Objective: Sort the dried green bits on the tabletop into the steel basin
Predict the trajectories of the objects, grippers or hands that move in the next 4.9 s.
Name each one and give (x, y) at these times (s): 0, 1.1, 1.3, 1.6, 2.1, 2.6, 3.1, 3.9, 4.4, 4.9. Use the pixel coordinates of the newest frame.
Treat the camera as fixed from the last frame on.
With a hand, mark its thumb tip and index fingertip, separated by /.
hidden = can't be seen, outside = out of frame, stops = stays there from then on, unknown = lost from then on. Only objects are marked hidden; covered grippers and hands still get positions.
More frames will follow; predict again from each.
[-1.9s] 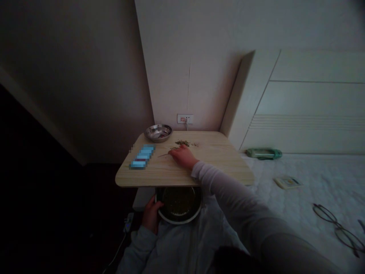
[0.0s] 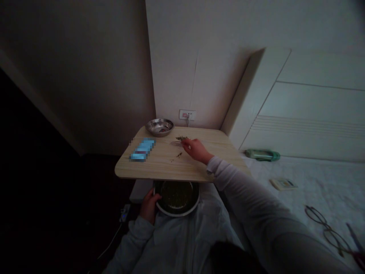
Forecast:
clear plastic protractor: (181, 141) (176, 156) (175, 157) (173, 160) (172, 164) (172, 170) (183, 153) stops
right hand: (184, 147)/(182, 145) (184, 155)/(180, 154) (182, 156)/(179, 156) (182, 159)/(178, 158) (181, 162)/(177, 162) (180, 168)/(176, 167) (190, 155)/(187, 155) stops

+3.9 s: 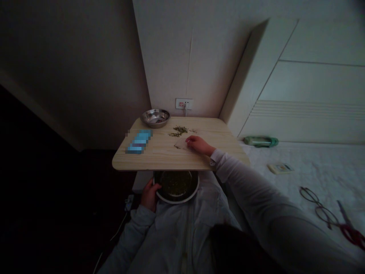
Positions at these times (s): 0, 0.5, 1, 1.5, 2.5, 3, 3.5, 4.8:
clear plastic protractor: (181, 144) (180, 145) (180, 143) (178, 148) (171, 146) (173, 150) (177, 146) (178, 161)
right hand: (189, 144)/(186, 143) (187, 146)/(185, 145) (188, 145)/(184, 144) (186, 147)/(183, 147) (178, 144)/(174, 144) (178, 146)/(174, 147) (184, 148)/(180, 147) (186, 159)/(182, 158)

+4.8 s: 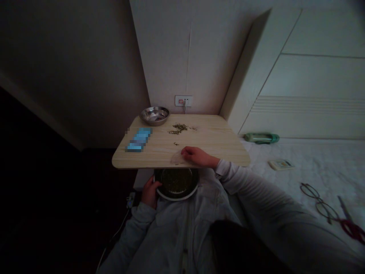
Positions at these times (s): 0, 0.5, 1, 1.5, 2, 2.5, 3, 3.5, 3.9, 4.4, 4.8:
clear plastic protractor: (178, 158) (177, 161) (180, 138) (177, 140) (176, 144) (174, 147) (174, 148) (177, 146) (181, 148) (182, 150) (179, 151)
right hand: (186, 157)/(182, 156) (185, 160)/(181, 159) (185, 137)/(184, 135) (183, 140)/(183, 138) (182, 142)/(182, 140) (181, 146)/(181, 143) (182, 147)/(181, 145) (184, 146)/(182, 144) (189, 149)/(189, 147) (190, 150)/(189, 148) (188, 152)/(186, 149)

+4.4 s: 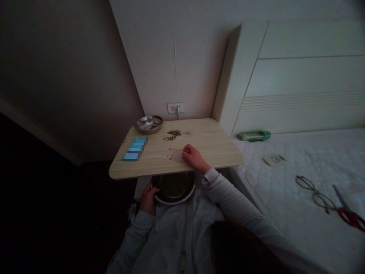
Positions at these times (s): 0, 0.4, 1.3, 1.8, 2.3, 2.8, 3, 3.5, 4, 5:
clear plastic protractor: (177, 155) (175, 157) (168, 162) (171, 151) (168, 156) (164, 158) (163, 161) (164, 164) (165, 164) (169, 167)
right hand: (185, 154)/(184, 153) (183, 156)/(181, 154) (175, 160)/(172, 158) (178, 148)/(177, 146) (175, 154)/(174, 151) (171, 155)/(169, 152) (169, 157)/(167, 154) (168, 159)/(165, 156) (169, 159)/(166, 156) (176, 162)/(175, 160)

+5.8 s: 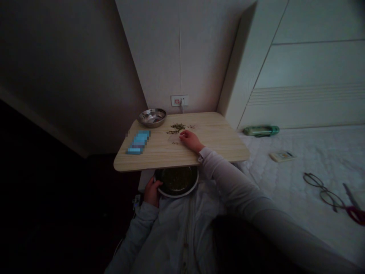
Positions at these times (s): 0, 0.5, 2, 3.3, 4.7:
clear plastic protractor: (175, 139) (173, 142) (174, 146) (172, 158) (174, 154)
right hand: (181, 137)/(180, 136) (180, 139)/(180, 137) (181, 144)/(180, 142) (179, 155)/(178, 154) (181, 153)/(180, 151)

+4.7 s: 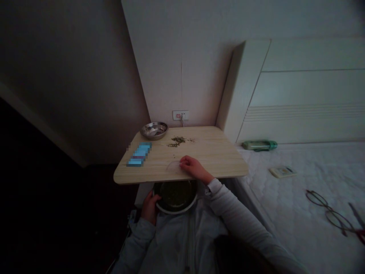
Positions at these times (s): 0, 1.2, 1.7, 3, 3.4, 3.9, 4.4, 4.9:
clear plastic protractor: (175, 167) (192, 140) (191, 141) (177, 152) (176, 153) (175, 155) (173, 161) (172, 166)
right hand: (181, 166)/(180, 164) (196, 141)/(197, 140) (195, 145)/(195, 144) (182, 150)/(180, 149) (182, 152)/(180, 150) (181, 153)/(179, 152) (180, 158)/(177, 157) (180, 162)/(176, 161)

